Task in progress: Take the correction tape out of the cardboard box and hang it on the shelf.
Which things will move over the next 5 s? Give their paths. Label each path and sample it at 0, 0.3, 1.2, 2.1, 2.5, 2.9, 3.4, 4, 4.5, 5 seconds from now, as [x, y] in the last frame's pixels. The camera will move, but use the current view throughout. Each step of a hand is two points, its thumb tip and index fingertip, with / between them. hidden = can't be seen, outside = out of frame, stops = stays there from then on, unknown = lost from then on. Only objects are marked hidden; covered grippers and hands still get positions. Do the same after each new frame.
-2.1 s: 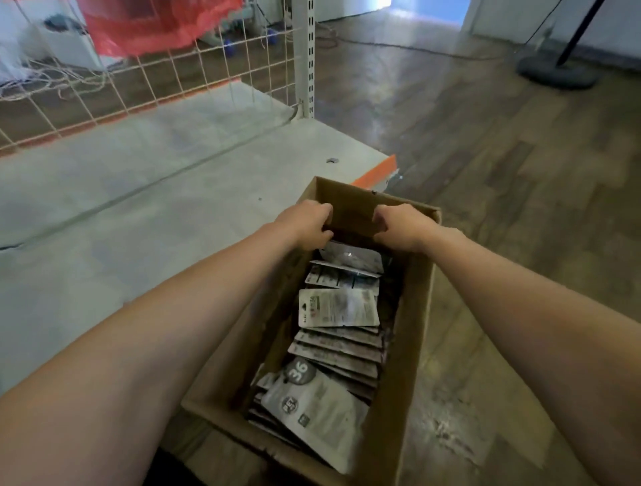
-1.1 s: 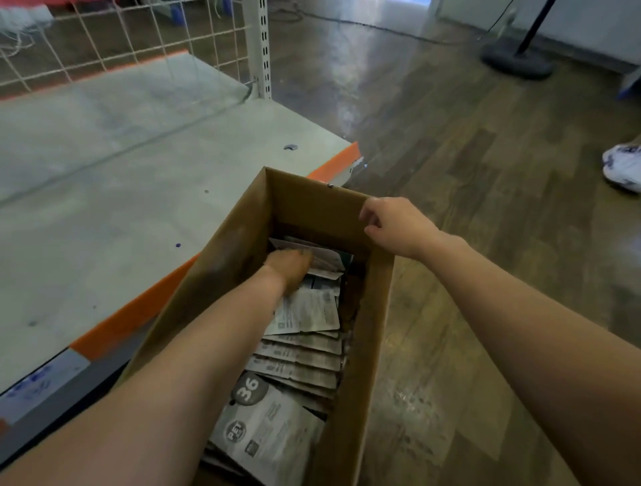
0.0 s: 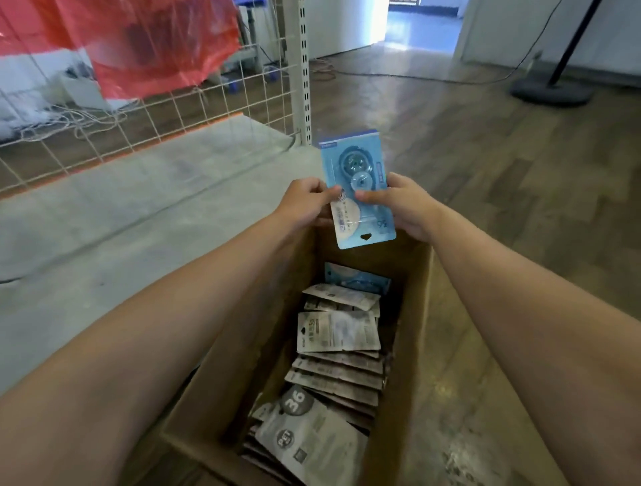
blue correction tape pack: [358, 189] [385, 200] [392, 205] [366, 167] [366, 232] [340, 140] [370, 179] [293, 162] [223, 144] outside
white correction tape pack: [343, 296] [343, 296] [346, 258] [329, 179] [423, 250] [366, 155] [411, 151] [401, 156] [292, 126] outside
left hand: [337, 185]/[332, 195] [342, 263]/[336, 262] [344, 238]/[344, 238] [341, 150]/[348, 157] [361, 213]/[353, 187] [320, 138]/[312, 148] [377, 185]/[364, 170] [307, 166]/[290, 153] [235, 150]/[222, 138] outside
right hand: [353, 196]/[354, 186] [381, 205]/[390, 190] [384, 208]/[394, 201] [363, 174]/[371, 160] [360, 231]/[356, 204] [382, 152]/[410, 152] [381, 169]/[390, 155] [396, 165]/[399, 157] [298, 151]/[297, 140] outside

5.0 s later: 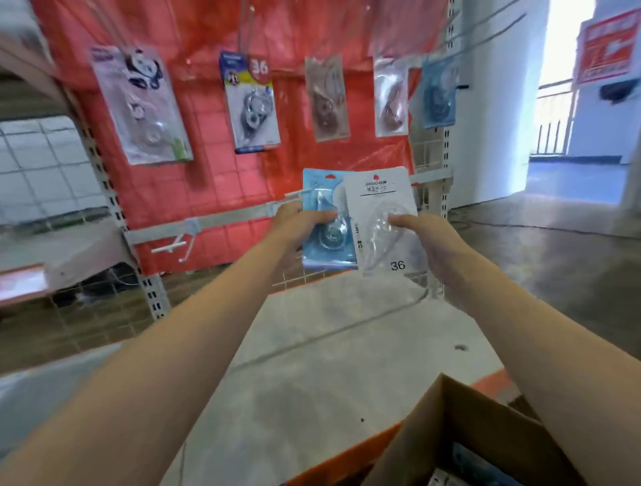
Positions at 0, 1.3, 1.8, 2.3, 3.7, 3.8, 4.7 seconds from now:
blue correction tape pack: [327, 218] [297, 170] [406, 90] outside outside outside outside
white correction tape pack: [386, 221] [360, 187] [483, 97] outside outside outside outside
left hand: [341, 219]/[335, 210] [303, 166]/[302, 163] [415, 85]/[407, 88] outside outside outside outside
right hand: [381, 214]/[386, 219] [356, 175]/[361, 179] [492, 55]/[501, 53] outside outside outside outside

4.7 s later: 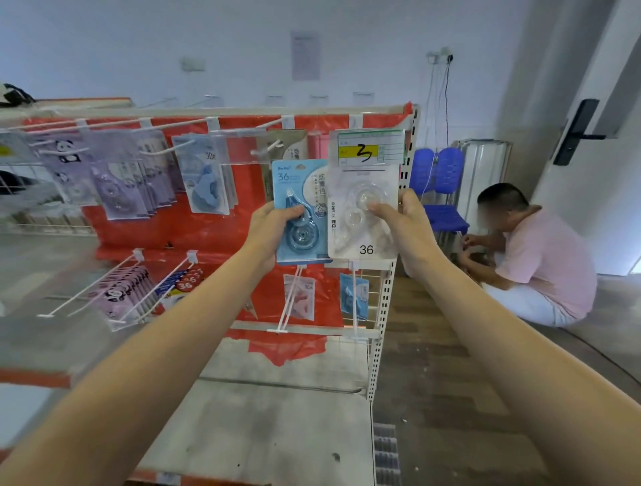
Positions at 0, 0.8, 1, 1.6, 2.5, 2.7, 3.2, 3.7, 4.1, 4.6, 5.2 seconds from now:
blue correction tape pack: [301, 211] [304, 210] [294, 209] [310, 245] [320, 388] [323, 417] [348, 362] [352, 360] [356, 324] [354, 306] hidden
white correction tape pack: [363, 208] [363, 205] [359, 202] [356, 200] [360, 194] [360, 194] hidden hidden hidden hidden hidden
left hand: [304, 212]/[302, 205] [306, 207]/[305, 203] [297, 207]/[291, 202] [311, 244]/[307, 240] [320, 382]/[320, 382] [320, 413]/[319, 414] [339, 365]/[340, 367] [343, 370]/[340, 375] [335, 379]/[330, 371] [298, 383]/[297, 371] [219, 475]/[223, 462]
right hand: [369, 199]/[378, 197] [369, 193]/[383, 196] [366, 191]/[384, 187] [361, 218]/[374, 211] [315, 397]/[326, 384] [322, 425]/[330, 413] [346, 368]/[354, 363] [352, 365]/[360, 359] [352, 330]/[360, 326] [341, 344]/[351, 344] [247, 465]/[260, 451]

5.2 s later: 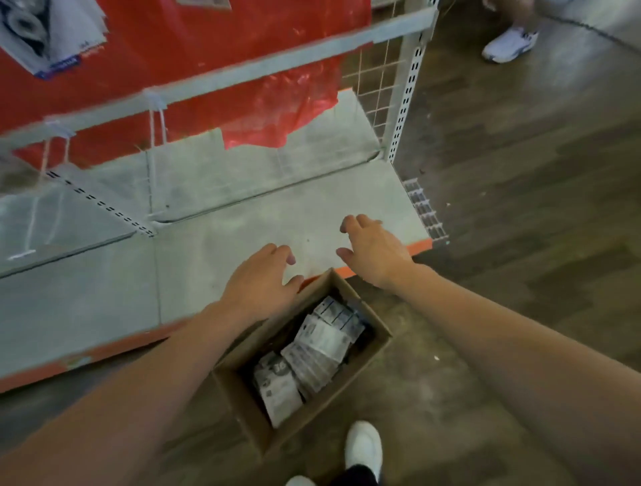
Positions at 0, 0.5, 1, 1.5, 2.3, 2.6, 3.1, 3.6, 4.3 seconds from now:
blue correction tape pack: [324, 339] [324, 339] [324, 339] [324, 339] [325, 335] [329, 325] [371, 325] stops
left hand: [304, 268]/[295, 255] [288, 350]/[286, 339] [280, 359]/[280, 351] [318, 332]/[325, 316] [326, 324]/[331, 317] [328, 308]/[323, 307] [328, 325]/[336, 316] [324, 318]/[330, 316] [324, 317]/[333, 310]
right hand: [338, 240]/[342, 220] [326, 340]/[336, 327] [304, 361]/[316, 349] [330, 330]/[339, 315] [344, 340]/[348, 328] [325, 329]/[335, 318] [361, 327]/[375, 320] stops

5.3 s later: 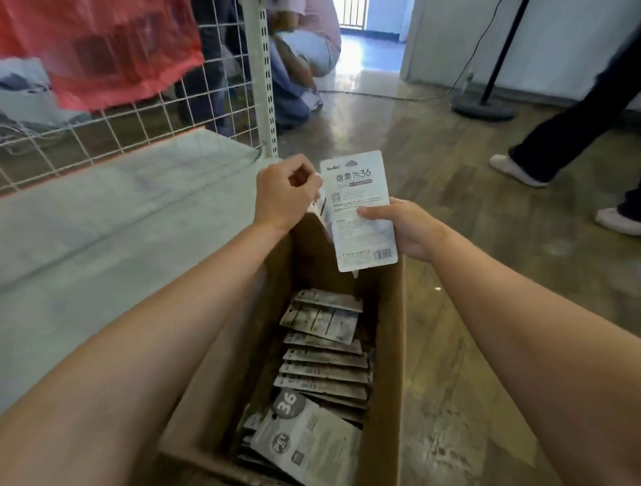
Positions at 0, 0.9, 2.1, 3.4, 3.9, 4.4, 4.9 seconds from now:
blue correction tape pack: [359, 211] [348, 195] [302, 210] [249, 189] outside outside [216, 54]
pink correction tape pack: [322, 208] [295, 229] [287, 216] [275, 163] outside outside outside
left hand: [317, 177]/[319, 186] [315, 206]/[323, 202] [328, 190]/[329, 199] [239, 171]/[251, 174] outside outside outside
right hand: [358, 216]/[352, 206] [346, 196]/[340, 180] [318, 204]/[311, 208] [303, 177]/[308, 179] outside outside outside

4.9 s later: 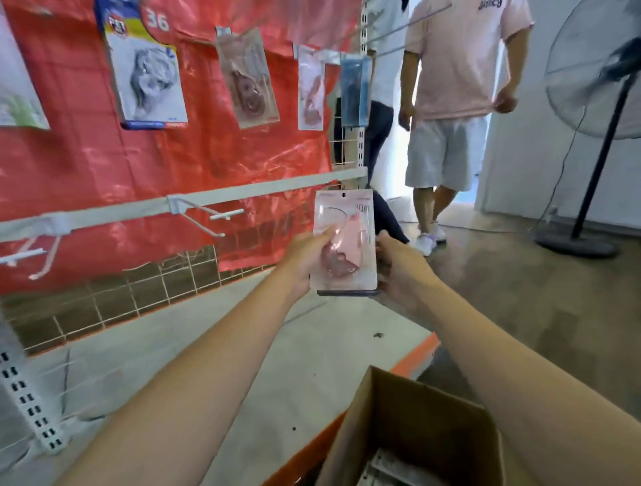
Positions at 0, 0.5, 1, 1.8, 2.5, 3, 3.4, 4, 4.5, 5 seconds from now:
blue correction tape pack: [346, 293] [411, 154] [448, 61] [422, 95] [437, 69] [435, 67] [435, 69] [379, 88] [378, 87] [387, 87]
pink correction tape pack: [345, 240] [341, 139] [401, 77] [395, 96] [412, 54] [386, 65] [380, 69] [352, 78] [341, 85] [337, 85]
left hand: [337, 232]/[342, 237] [342, 150]/[341, 154] [382, 105]/[383, 113] [376, 116]/[377, 111] [384, 63]/[396, 57] [362, 71]/[371, 67] [360, 75]/[360, 70] [330, 89]/[339, 93] [328, 106]/[322, 121] [353, 175]/[340, 176]
right hand: [369, 237]/[353, 239] [428, 187]/[435, 162] [443, 110]/[440, 113] [401, 119]/[402, 111] [424, 81]/[421, 76] [427, 77]/[423, 73] [425, 81]/[423, 76] [375, 94]/[369, 105] [376, 114]/[370, 122] [384, 160]/[380, 153]

